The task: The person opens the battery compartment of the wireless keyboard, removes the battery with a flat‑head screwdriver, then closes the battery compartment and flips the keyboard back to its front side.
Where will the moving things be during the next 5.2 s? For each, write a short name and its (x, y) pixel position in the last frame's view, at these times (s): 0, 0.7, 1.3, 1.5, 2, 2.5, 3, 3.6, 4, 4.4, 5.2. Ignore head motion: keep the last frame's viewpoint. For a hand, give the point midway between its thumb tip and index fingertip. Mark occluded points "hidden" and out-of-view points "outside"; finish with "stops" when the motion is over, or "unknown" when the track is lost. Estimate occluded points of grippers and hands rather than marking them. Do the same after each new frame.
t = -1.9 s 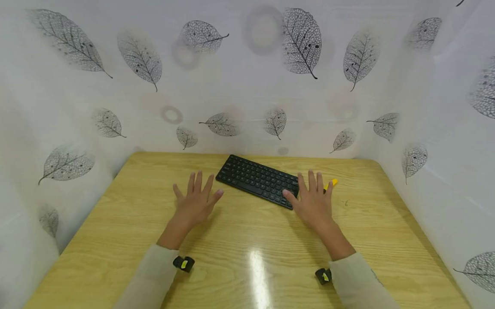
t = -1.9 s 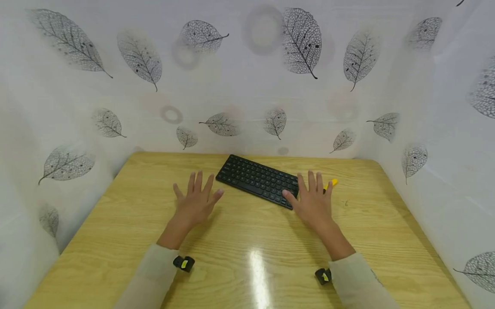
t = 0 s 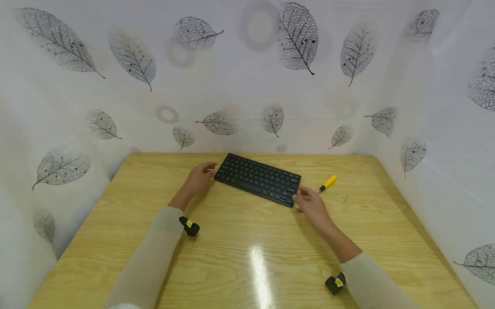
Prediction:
black wireless keyboard: (258, 179) (258, 179) (258, 179) (258, 179) (257, 180) (256, 183) (255, 188) (256, 194) (256, 199) (257, 203) (258, 212)
left hand: (214, 167) (220, 166) (221, 166) (221, 165) (220, 167) (218, 173) (215, 181) (213, 191) (213, 199) (213, 204) (212, 215)
right hand: (296, 191) (292, 193) (293, 193) (293, 193) (293, 193) (294, 194) (296, 195) (297, 200) (299, 204) (300, 208) (303, 216)

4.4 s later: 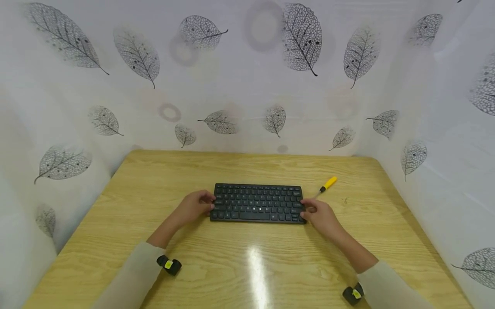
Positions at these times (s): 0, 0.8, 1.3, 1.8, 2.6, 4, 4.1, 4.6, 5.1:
black wireless keyboard: (258, 203) (259, 211) (259, 213) (259, 213) (259, 213) (253, 199) (252, 198) (250, 191) (248, 186)
left hand: (214, 203) (213, 213) (213, 207) (215, 196) (215, 196) (213, 170) (213, 168) (216, 155) (220, 146)
right hand: (301, 208) (303, 217) (305, 219) (306, 224) (306, 225) (297, 221) (296, 221) (288, 220) (281, 221)

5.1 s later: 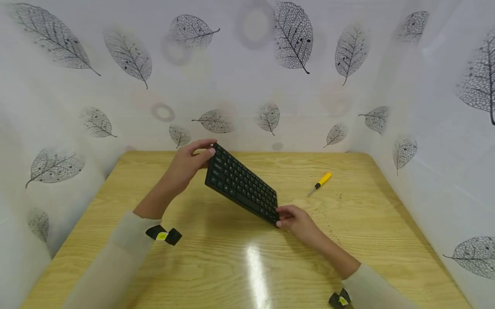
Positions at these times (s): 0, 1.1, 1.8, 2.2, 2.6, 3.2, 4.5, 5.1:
black wireless keyboard: (244, 185) (250, 180) (258, 178) (262, 178) (265, 178) (268, 178) (277, 177) (284, 176)
left hand: (214, 145) (234, 134) (249, 130) (257, 129) (263, 129) (267, 128) (272, 167) (279, 179)
right hand: (276, 218) (269, 212) (263, 191) (262, 174) (264, 159) (260, 154) (283, 154) (296, 153)

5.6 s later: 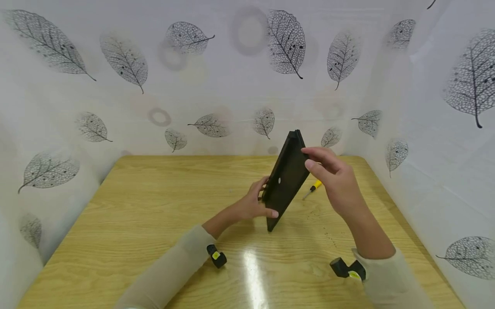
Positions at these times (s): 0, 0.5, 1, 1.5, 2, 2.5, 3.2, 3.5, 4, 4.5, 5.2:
black wireless keyboard: (287, 179) (297, 181) (303, 182) (305, 184) (302, 187) (286, 192) (259, 197) (253, 200) (246, 204) (238, 206) (233, 207)
small black battery cover: hidden (308, 147) (316, 149) (320, 153) (318, 158) (305, 167) (282, 177) (277, 180) (271, 188) (264, 191) (259, 191)
left hand: (276, 192) (276, 199) (276, 201) (274, 202) (268, 202) (253, 202) unknown
right hand: (305, 157) (327, 161) (339, 164) (347, 168) (345, 174) (331, 183) (302, 195) (296, 200) (288, 210) (280, 214) (275, 214)

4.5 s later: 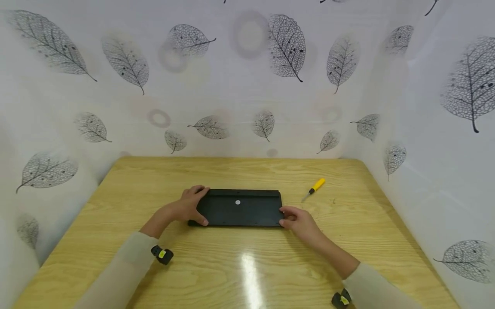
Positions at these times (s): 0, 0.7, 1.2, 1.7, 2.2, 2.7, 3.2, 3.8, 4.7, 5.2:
left hand: (209, 205) (204, 205) (204, 205) (214, 195) (239, 189) (256, 192) (261, 193) stops
right hand: (279, 216) (274, 216) (275, 215) (275, 202) (272, 194) (269, 192) stops

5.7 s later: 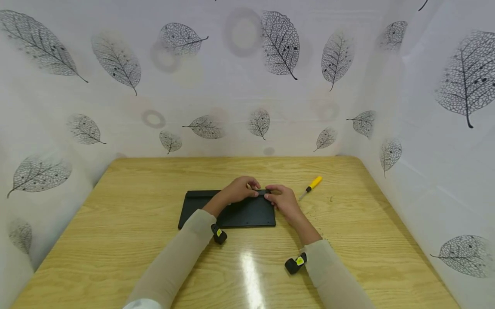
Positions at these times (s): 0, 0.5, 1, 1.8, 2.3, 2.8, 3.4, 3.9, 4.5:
small black battery cover: (259, 192) (259, 192) (259, 189) (250, 183) (224, 181) (207, 181) (193, 183) stops
left hand: (259, 192) (260, 192) (258, 189) (248, 182) (222, 181) (204, 180) (190, 183) stops

